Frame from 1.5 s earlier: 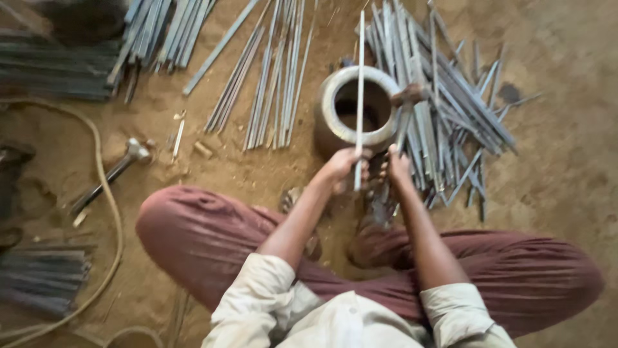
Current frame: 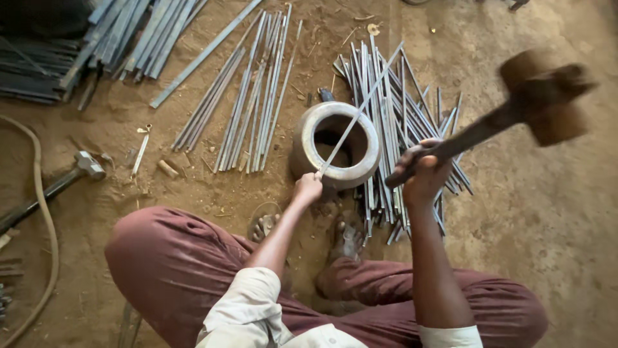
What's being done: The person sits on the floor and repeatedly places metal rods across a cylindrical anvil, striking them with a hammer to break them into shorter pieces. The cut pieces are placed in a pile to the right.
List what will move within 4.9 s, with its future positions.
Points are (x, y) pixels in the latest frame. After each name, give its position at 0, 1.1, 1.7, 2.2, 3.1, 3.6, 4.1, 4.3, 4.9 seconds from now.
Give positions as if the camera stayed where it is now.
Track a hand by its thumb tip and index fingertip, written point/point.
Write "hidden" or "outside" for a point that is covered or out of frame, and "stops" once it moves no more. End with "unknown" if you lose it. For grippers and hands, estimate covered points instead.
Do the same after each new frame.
thin square metal rod: (361, 109) (343, 116) (346, 110) (334, 126) (330, 125) (317, 137) (322, 118) (344, 121) (360, 150)
rusty-headed hammer with steel pipe handle: (492, 123) (406, 108) (377, 121) (440, 101) (382, 130) (442, 112) (407, 109) (403, 124) (394, 160)
left hand: (319, 171)/(318, 179) (297, 180)/(297, 189) (287, 185)/(288, 194) (274, 185)/(269, 190) (242, 178)/(244, 177) (235, 183)/(238, 183) (259, 184)/(258, 185) (289, 187)/(286, 188) (349, 192)/(360, 199)
right hand: (428, 163)/(423, 149) (381, 154)/(386, 161) (364, 158)/(371, 161) (394, 143)/(399, 142) (365, 162)/(372, 159) (396, 142)/(399, 139) (384, 151)/(389, 149) (381, 163)/(386, 165) (378, 179)/(381, 184)

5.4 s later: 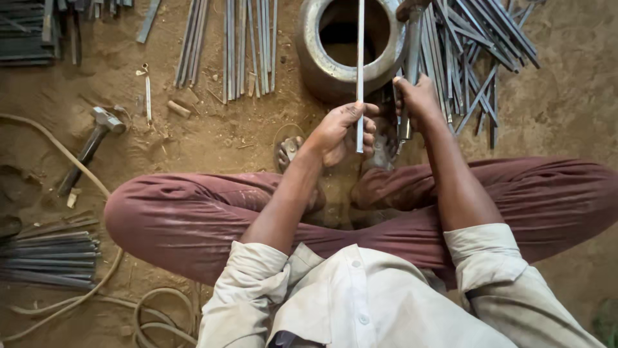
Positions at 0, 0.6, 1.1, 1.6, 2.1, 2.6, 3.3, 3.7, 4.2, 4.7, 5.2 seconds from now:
thin square metal rod: (361, 53) (311, 45) (279, 74) (284, 81) (284, 51) (372, 45) (376, 57) (367, 53) (376, 51) (375, 44) (371, 48)
rusty-headed hammer with steel pipe handle: (412, 50) (420, 61) outside (428, 13) (405, 45) (409, 61) (510, 69) (465, 81) (455, 82) (444, 86) (440, 84)
left hand: (359, 103)/(373, 110) (205, 112)/(202, 114) (180, 157)/(180, 158) (178, 156)/(179, 157) (185, 130)/(186, 137) (348, 118)/(349, 121) (345, 93)/(359, 111) (362, 101)/(363, 112) (366, 95)/(376, 106) (366, 86)/(376, 99) (362, 82)/(374, 98)
right hand: (396, 79)/(399, 82) (399, 82)/(402, 85) (439, 29)/(444, 32) (410, 47)/(415, 57) (395, 82)/(399, 92) (394, 81)/(393, 92) (498, 84)/(481, 94) (456, 94)/(445, 103) (447, 95)/(436, 103) (443, 91)/(434, 100) (440, 90)/(431, 100)

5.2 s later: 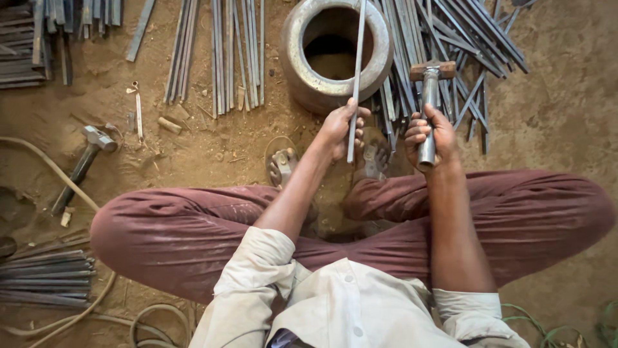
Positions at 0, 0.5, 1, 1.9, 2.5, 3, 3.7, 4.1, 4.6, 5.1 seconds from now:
thin square metal rod: (358, 66) (359, 61) (329, 59) (287, 88) (277, 78) (351, 78) (389, 66) (391, 64) (387, 63) (363, 55)
rusty-headed hammer with steel pipe handle: (430, 100) (427, 102) (426, 101) (424, 50) (374, 77) (393, 96) (394, 109) (395, 107) (396, 107) (422, 93)
left hand: (351, 100)/(364, 115) (345, 98)/(362, 106) (292, 110)/(289, 115) (202, 139)/(199, 141) (198, 140)/(202, 139) (317, 139)/(326, 141) (392, 94)/(397, 103) (390, 93)/(401, 95) (385, 87)/(396, 88) (329, 122)/(332, 117)
right hand: (430, 105)/(422, 116) (429, 105)/(419, 116) (423, 105)/(418, 116) (384, 99)/(394, 98) (362, 124)/(368, 129) (377, 130)/(382, 135) (385, 137)/(383, 141) (383, 138)/(383, 143) (382, 134)/(381, 140) (404, 118)/(403, 126)

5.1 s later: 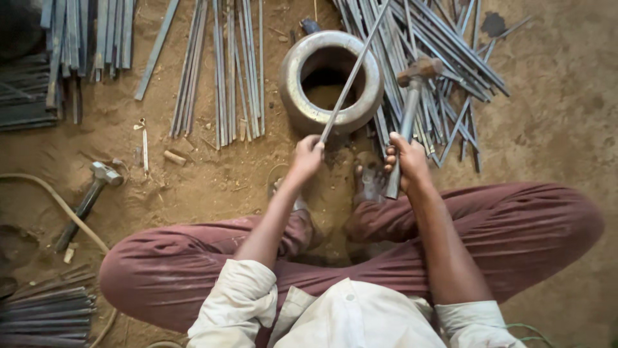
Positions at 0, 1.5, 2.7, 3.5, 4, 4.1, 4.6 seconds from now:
thin square metal rod: (351, 79) (317, 91) (325, 100) (315, 108) (310, 105) (311, 104) (317, 102)
rusty-headed hammer with steel pipe handle: (409, 111) (435, 104) (428, 135) (402, 170) (382, 146) (371, 138) (367, 127)
left hand: (323, 142)/(326, 137) (255, 115)/(247, 121) (260, 131)/(260, 131) (263, 136)/(261, 135) (265, 127)/(261, 127) (269, 127)/(264, 126) (278, 127)/(271, 125)
right hand: (394, 134)/(394, 143) (419, 122)/(414, 131) (415, 142)/(412, 151) (385, 168)/(389, 174) (371, 143)/(372, 151) (359, 136)/(360, 144) (354, 126)/(355, 134)

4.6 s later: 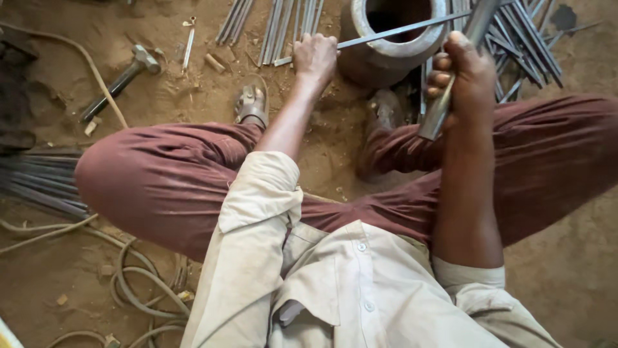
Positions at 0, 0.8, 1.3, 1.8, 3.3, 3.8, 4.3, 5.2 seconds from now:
thin square metal rod: (386, 34) (386, 28) (366, 43) (428, 22) (363, 106) (379, 80) (391, 59) (386, 43)
rusty-headed hammer with steel pipe handle: (471, 39) (492, 63) (489, 65) (468, 46) (436, 97) hidden hidden (460, 40)
left hand: (337, 53)/(329, 51) (335, 44)/(329, 41) (322, 41)/(317, 45) (338, 103)/(335, 103) (417, 202)/(418, 154) (435, 207)/(428, 173) (387, 129)/(368, 111) (354, 115)/(355, 125)
right hand: (458, 34)/(452, 48) (484, 58)/(476, 67) (459, 84)/(454, 99) (441, 73)/(437, 83) (413, 88)/(415, 93) (426, 89)/(426, 94) (417, 93)/(415, 99) (442, 67)/(432, 73)

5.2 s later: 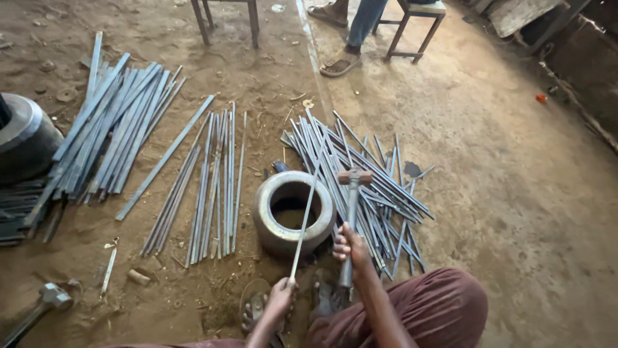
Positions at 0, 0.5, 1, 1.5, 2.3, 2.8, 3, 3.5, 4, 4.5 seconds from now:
thin square metal rod: (306, 217) (309, 204) (308, 205) (285, 218) (264, 222) (235, 236) (233, 237) (235, 239) (229, 239) (288, 212)
rusty-headed hammer with steel pipe handle: (351, 211) (361, 209) (380, 202) (399, 188) (388, 161) (369, 173) (374, 170) (393, 158) (331, 204) (346, 212)
left hand: (296, 279)/(299, 288) (274, 271)/(271, 277) (266, 268)/(263, 271) (220, 279)/(216, 283) (191, 283)/(189, 283) (138, 293)/(135, 297) (137, 294)/(137, 295) (141, 297)/(137, 295) (135, 296)/(131, 294) (241, 283)/(245, 289)
right hand: (346, 231)/(342, 236) (344, 229)/(344, 234) (355, 219)/(358, 223) (372, 209)/(369, 217) (365, 191)/(369, 194) (349, 201)/(354, 205) (348, 194)/(352, 196) (362, 184)/(366, 186) (330, 222)/(337, 220) (335, 232)/(339, 236)

